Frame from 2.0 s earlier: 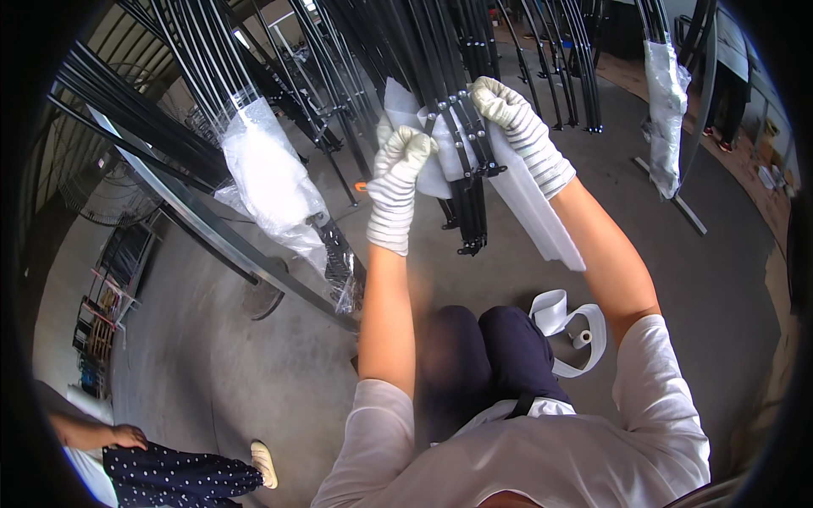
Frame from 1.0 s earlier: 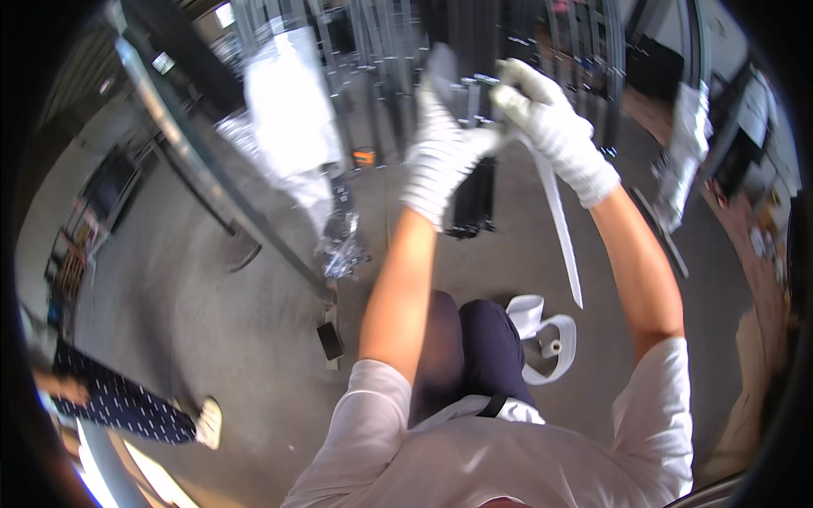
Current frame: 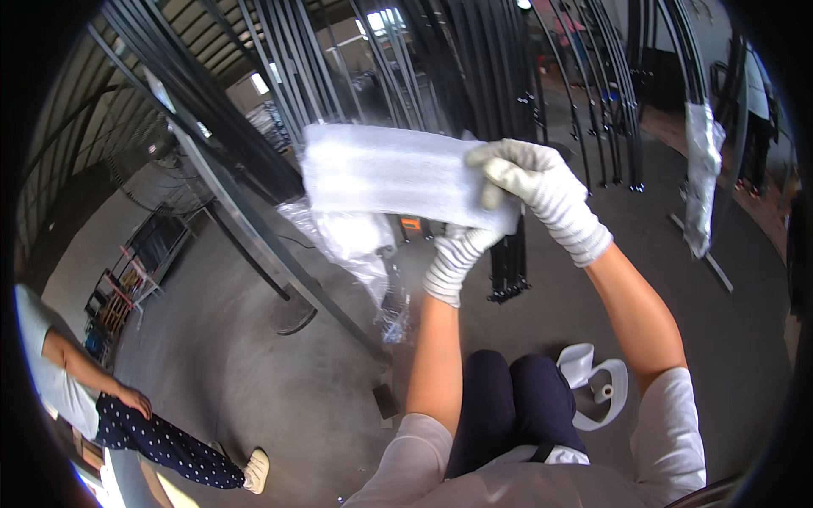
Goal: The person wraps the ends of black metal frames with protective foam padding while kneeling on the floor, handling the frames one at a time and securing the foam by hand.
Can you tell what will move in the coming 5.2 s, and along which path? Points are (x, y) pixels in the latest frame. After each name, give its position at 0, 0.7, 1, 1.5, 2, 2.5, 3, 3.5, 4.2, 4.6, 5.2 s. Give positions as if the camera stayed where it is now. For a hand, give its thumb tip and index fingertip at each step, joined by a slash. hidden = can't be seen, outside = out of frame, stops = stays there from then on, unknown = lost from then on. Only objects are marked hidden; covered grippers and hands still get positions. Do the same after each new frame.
short white foam sheet: (426, 175) (456, 166) (451, 161) (464, 166) (479, 181) (490, 181) (500, 185) (511, 181) (520, 187) (517, 184) (500, 184)
left hand: (462, 182)/(487, 165) (448, 153)/(453, 155) (446, 144)/(451, 153) (437, 143)/(455, 152) (442, 134)/(462, 145) (446, 117)/(452, 110) (454, 119)/(482, 102) (491, 115)/(488, 95) (528, 138)/(415, 61) (524, 138)/(413, 66) (469, 133)/(451, 124)
right hand: (489, 170)/(475, 165) (503, 163)/(510, 130) (497, 169)/(495, 130) (516, 146)/(516, 130) (503, 147)/(506, 134) (519, 147)/(510, 139) (535, 148)/(542, 128) (533, 133)/(542, 124) (551, 132)/(539, 118) (547, 130)/(540, 118) (526, 165)/(522, 143)

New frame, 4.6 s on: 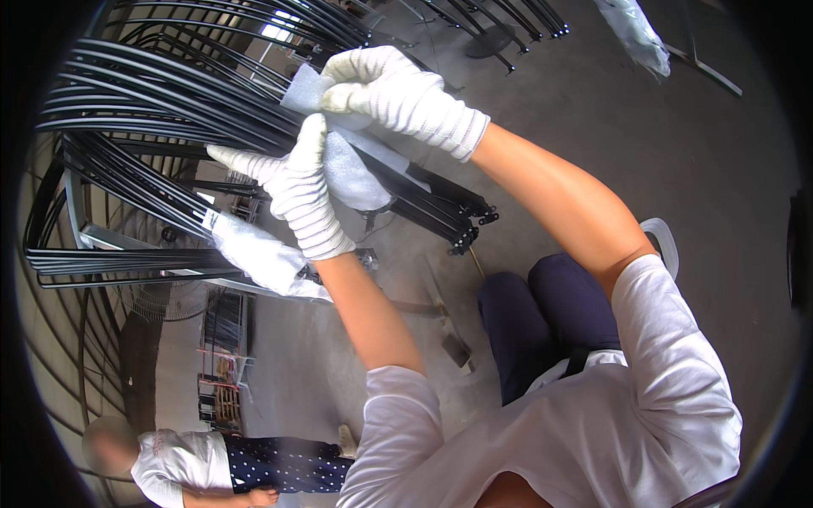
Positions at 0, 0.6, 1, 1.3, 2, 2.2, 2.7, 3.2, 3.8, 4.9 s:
short white foam sheet: (348, 159) (344, 165) (325, 129) (344, 136) (349, 126) (361, 152) (371, 138) (376, 115) (380, 118) (384, 119)
left hand: (322, 118)/(215, 145) (294, 144)/(296, 134) (335, 121)/(292, 129) (345, 126)/(314, 116) (381, 114)/(321, 121) (360, 126)/(341, 107) (363, 111)/(351, 103) (391, 104)/(370, 100) (377, 108)/(363, 98) (391, 176)/(375, 161)
right hand: (319, 103)/(315, 93) (321, 152)/(311, 132) (372, 195)/(338, 157) (399, 163)/(384, 109) (372, 156)/(361, 135) (357, 162)/(351, 131) (366, 157)/(361, 114) (386, 149)/(370, 73) (380, 137)/(362, 89) (376, 108)/(369, 86)

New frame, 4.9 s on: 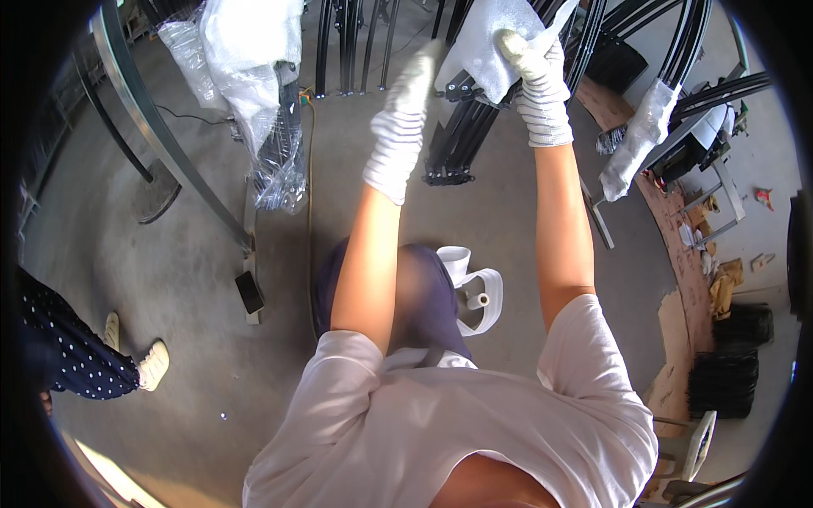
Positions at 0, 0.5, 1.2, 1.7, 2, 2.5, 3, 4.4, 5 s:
short white foam sheet: (489, 48) (481, 50) (493, 49) (495, 31) (485, 40) (484, 36) (477, 49) (466, 46) (461, 41)
left hand: (428, 79)/(420, 55) (402, 83)/(407, 63) (438, 116)/(440, 96) (510, 80)/(486, 11) (498, 69)/(480, 9) (490, 65)/outside (500, 75)/outside (455, 4)/outside outside
right hand: (507, 41)/(510, 24) (496, 39)/(522, 13) (518, 49)/(515, 32) (520, 41)/(539, 16) (536, 40)/(553, 31) (535, 53)/(547, 42) (521, 17)/(524, 17) (502, 45)/(505, 31) (514, 41)/(518, 20)

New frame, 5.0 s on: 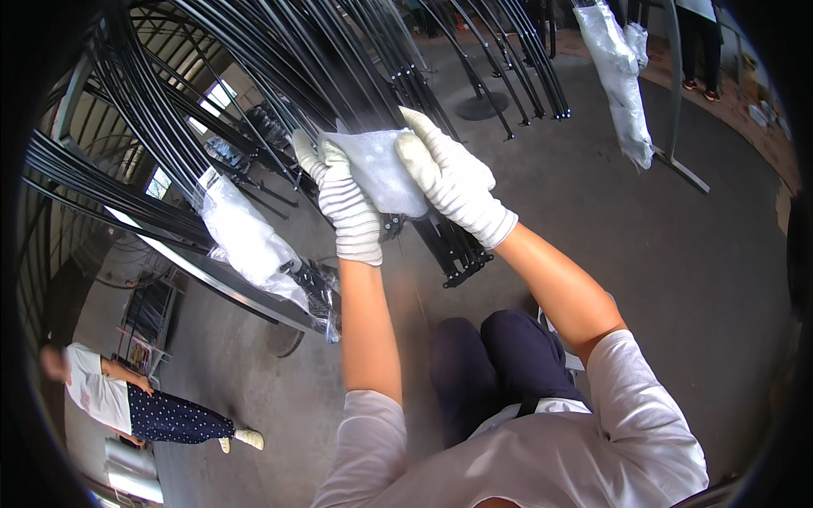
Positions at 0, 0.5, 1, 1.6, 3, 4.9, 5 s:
short white foam sheet: (381, 168) (389, 150) (386, 165) (339, 184) (382, 167) hidden hidden
left hand: (330, 139)/(304, 130) (357, 135)/(312, 131) (349, 193)/(378, 167) (320, 191)/(327, 179) (340, 133)/(372, 130) unknown
right hand: (401, 145)/(403, 111) (416, 136)/(425, 108) (389, 147)/(384, 148) (376, 170)/(368, 150) (412, 115)/(398, 122) (576, 301)/(570, 293) (584, 303)/(580, 297)

